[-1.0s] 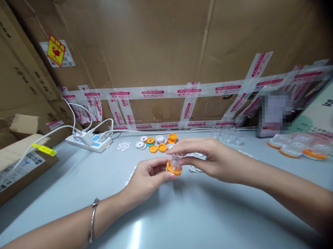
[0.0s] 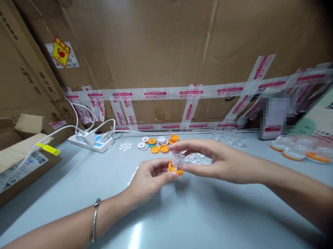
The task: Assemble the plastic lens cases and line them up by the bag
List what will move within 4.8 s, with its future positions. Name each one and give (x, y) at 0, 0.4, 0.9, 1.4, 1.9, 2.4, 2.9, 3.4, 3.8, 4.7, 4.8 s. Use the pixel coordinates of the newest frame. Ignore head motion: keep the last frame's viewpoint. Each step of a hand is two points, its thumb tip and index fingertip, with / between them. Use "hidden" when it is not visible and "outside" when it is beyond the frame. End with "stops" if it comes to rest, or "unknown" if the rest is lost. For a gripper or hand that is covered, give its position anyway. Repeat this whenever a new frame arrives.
orange lens case with clear cup: (176, 165) (175, 165) (175, 166) (173, 162) (174, 165) (179, 175) (215, 152) (274, 147) (276, 146) (279, 148) (279, 148)
white round cap: (143, 145) (143, 145) (143, 145) (143, 145) (143, 145) (143, 145) (143, 145) (143, 145) (143, 145) (154, 149) (170, 169)
left hand: (180, 175)/(180, 165) (180, 173)/(180, 165) (179, 172)/(179, 163) (179, 171)/(177, 163) (179, 174)/(174, 164) (185, 190)/(175, 173) (184, 188)/(175, 164) (184, 196)/(185, 183) (167, 162)/(169, 159) (149, 153)/(152, 156) (162, 167)/(165, 172)
right hand: (179, 165)/(168, 153) (177, 152)/(170, 139) (175, 155)/(171, 142) (175, 157)/(170, 144) (173, 158)/(171, 152) (178, 179)/(177, 174) (210, 158)/(209, 152) (270, 147)/(270, 144) (272, 145)/(273, 143) (223, 156)/(217, 155) (221, 159)/(215, 159)

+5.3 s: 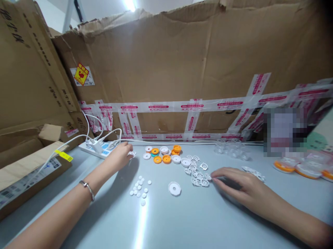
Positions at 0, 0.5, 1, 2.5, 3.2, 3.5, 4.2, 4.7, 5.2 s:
white round cap: (175, 188) (175, 188) (184, 178) (175, 190) (174, 188) stops
small white gear pin: (131, 154) (150, 170) (177, 194) hidden (170, 184) (171, 184) stops
left hand: (133, 154)/(135, 154) (158, 179)/(160, 182) (177, 197)/(178, 194) (120, 175)/(123, 176) (168, 180)/(169, 184) (172, 185)/(173, 189) stops
right hand: (216, 181)/(211, 181) (187, 193)/(180, 182) (187, 183)/(182, 177) (179, 194)/(174, 190) (176, 193)/(171, 185) (176, 192)/(171, 187) (177, 190)/(174, 186) stops

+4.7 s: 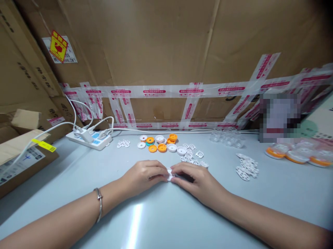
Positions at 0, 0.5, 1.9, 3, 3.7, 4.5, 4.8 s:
small white round gear: hidden hidden hidden hidden (146, 170) (166, 172) (168, 171)
left hand: (168, 178)/(171, 178) (168, 176)/(171, 178) (169, 173)/(172, 173) (169, 175)/(174, 175) (145, 169)/(148, 171) (167, 169)/(166, 174) (166, 171)/(166, 175)

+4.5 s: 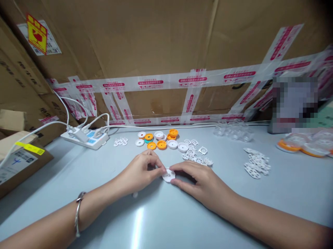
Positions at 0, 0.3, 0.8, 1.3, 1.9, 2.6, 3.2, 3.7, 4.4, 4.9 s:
small white round gear: hidden hidden hidden hidden (131, 187) (152, 181) (172, 175) stops
left hand: (166, 170)/(166, 175) (165, 171)/(165, 176) (165, 171)/(165, 169) (130, 197)/(137, 195) (127, 190)/(135, 192) (134, 192)/(140, 197) (171, 176)/(170, 172) (173, 186)/(175, 174) stops
right hand: (173, 180)/(168, 173) (172, 179)/(168, 176) (172, 180)/(167, 176) (173, 181)/(170, 174) (179, 175)/(174, 175) (181, 173)/(174, 175) (179, 175)/(174, 178) (181, 177)/(173, 182) stops

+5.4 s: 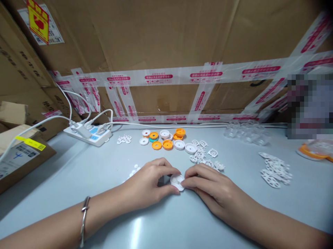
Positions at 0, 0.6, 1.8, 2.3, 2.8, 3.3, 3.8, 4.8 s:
white round cap: (177, 182) (182, 184) (187, 178) (187, 178) (190, 172) (192, 178) (193, 180) (194, 184)
orange round cap: (168, 145) (168, 145) (168, 145) (166, 152) (177, 166) (184, 171) (187, 176) (188, 185)
left hand: (180, 192)/(184, 179) (180, 194)/(188, 177) (154, 152)/(157, 150) (164, 156)/(165, 158) (178, 169)/(182, 157) (179, 178)/(185, 160) (180, 179)/(192, 168) (181, 187)/(198, 177)
right hand: (194, 183)/(180, 189) (192, 176)/(188, 173) (185, 186)/(177, 166) (185, 188)/(179, 168) (189, 183)/(183, 162) (188, 190)/(189, 170) (188, 188)/(188, 170) (187, 194)/(188, 181)

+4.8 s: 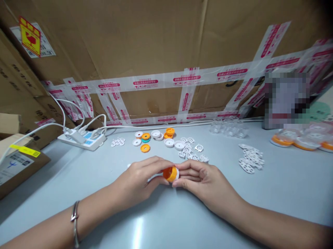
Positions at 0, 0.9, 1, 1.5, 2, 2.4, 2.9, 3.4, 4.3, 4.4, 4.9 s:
white round cap: (177, 174) (178, 175) (178, 174) (166, 189) hidden hidden hidden hidden (169, 190) (169, 190) hidden
orange round cap: (170, 174) (171, 176) (171, 176) (165, 182) (166, 178) (167, 180) (167, 186) stops
white lens basket frame: hidden hidden hidden hidden hidden (242, 159) (203, 149) (173, 186) (158, 161) (160, 163) (175, 177)
white lens basket cover: hidden hidden hidden (200, 147) (200, 147) (200, 147) (200, 147) (200, 147) (199, 141) (195, 142) (175, 171)
left hand: (166, 178)/(180, 167) (168, 181)/(179, 172) (167, 181)/(178, 172) (162, 189)/(176, 181) (163, 183)/(174, 173) (167, 185)/(176, 174) (174, 193)/(176, 164) (176, 192)/(181, 180) (159, 165)/(160, 158) (160, 168)/(163, 161) (169, 182)/(180, 175)
right hand: (171, 182)/(172, 173) (175, 183)/(168, 171) (175, 183)/(170, 169) (178, 165)/(181, 160) (233, 140)/(245, 143) (245, 161)/(243, 163) (200, 148)/(202, 147) (170, 181)/(180, 181) (197, 138)/(202, 142) (194, 139)/(200, 142) (174, 175)/(167, 168)

